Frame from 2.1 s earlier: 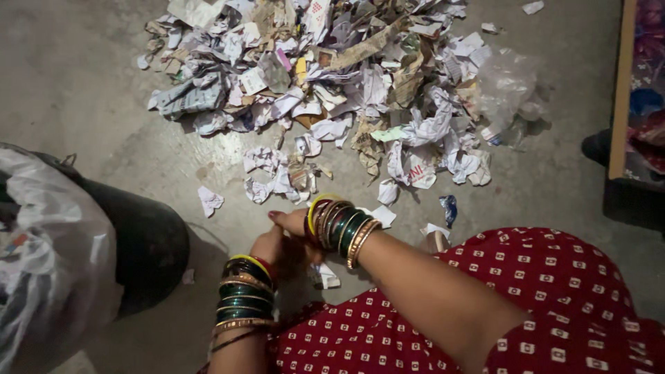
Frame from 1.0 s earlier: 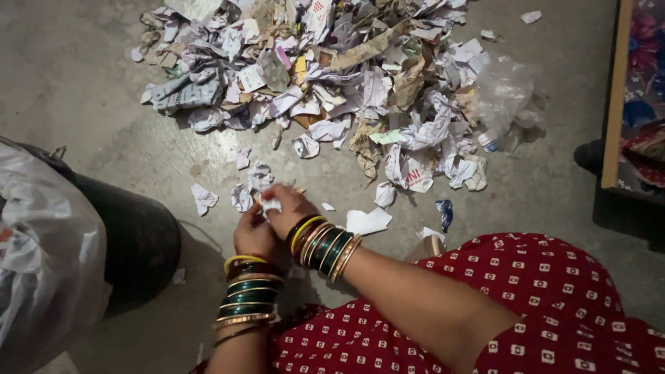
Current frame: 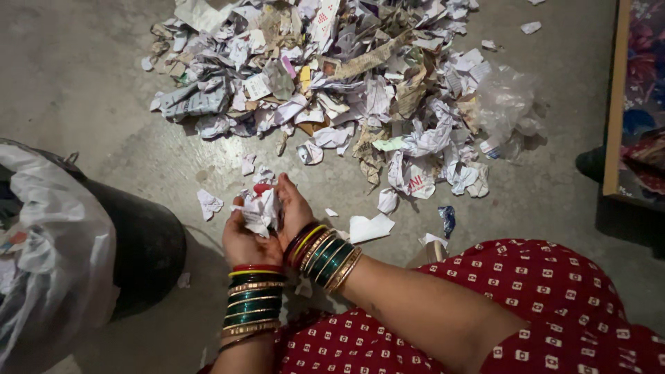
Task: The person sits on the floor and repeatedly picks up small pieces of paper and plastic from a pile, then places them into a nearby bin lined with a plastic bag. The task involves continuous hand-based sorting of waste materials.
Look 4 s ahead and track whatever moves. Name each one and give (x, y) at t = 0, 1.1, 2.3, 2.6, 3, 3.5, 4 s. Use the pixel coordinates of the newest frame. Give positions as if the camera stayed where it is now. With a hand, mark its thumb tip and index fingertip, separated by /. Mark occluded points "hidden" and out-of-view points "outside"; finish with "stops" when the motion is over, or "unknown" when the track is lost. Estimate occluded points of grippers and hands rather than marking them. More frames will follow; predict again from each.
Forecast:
handful of crumpled white paper scraps: (260, 210) (254, 205) outside hidden hidden hidden hidden
left hand: (238, 213)/(242, 195) (204, 211)/(228, 184) outside outside (0, 218)/(30, 225) (245, 213)/(271, 214) (265, 219)/(264, 214)
right hand: (284, 176)/(257, 190) (283, 163)/(246, 173) outside outside (71, 158)/(30, 213) (257, 207)/(245, 226) (254, 210)/(249, 237)

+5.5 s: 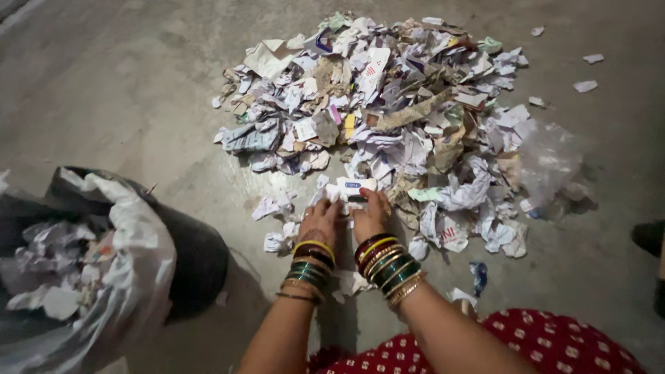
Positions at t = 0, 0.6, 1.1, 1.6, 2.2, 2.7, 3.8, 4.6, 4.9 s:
handful of white and brown paper scraps: (341, 194) (307, 219) (323, 211) (314, 219) (300, 234) (290, 226) hidden (111, 258) (111, 258)
left hand: (333, 219)/(340, 200) (292, 241)/(278, 224) (294, 221)/(317, 205) (281, 217)/(304, 200) (290, 218)/(294, 206) (275, 231)/(279, 212) (21, 249)/(19, 234) (264, 256)/(280, 237) (341, 257)/(356, 267)
right hand: (354, 209)/(362, 193) (329, 225)/(333, 204) (350, 192)/(328, 191) (340, 189)/(309, 197) (305, 216)/(297, 207) (296, 213)/(285, 203) outside/(5, 234) (290, 230)/(272, 244) (323, 259)/(330, 288)

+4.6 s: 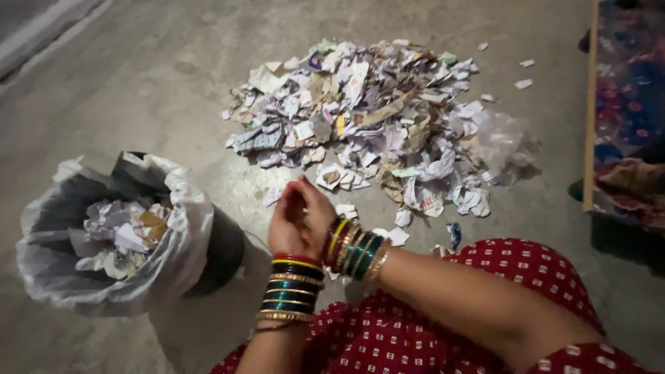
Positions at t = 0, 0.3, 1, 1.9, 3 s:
handful of torn white paper scraps: hidden hidden (322, 209) (315, 201) (303, 198)
left hand: (281, 198)/(292, 185) (336, 227)/(349, 235) (312, 222)/(308, 219) (297, 214)/(308, 211) (301, 202)/(309, 195)
right hand: (299, 180)/(285, 192) (323, 220)/(329, 247) (328, 200)/(330, 185) (317, 220)/(315, 201) (309, 195)/(307, 189)

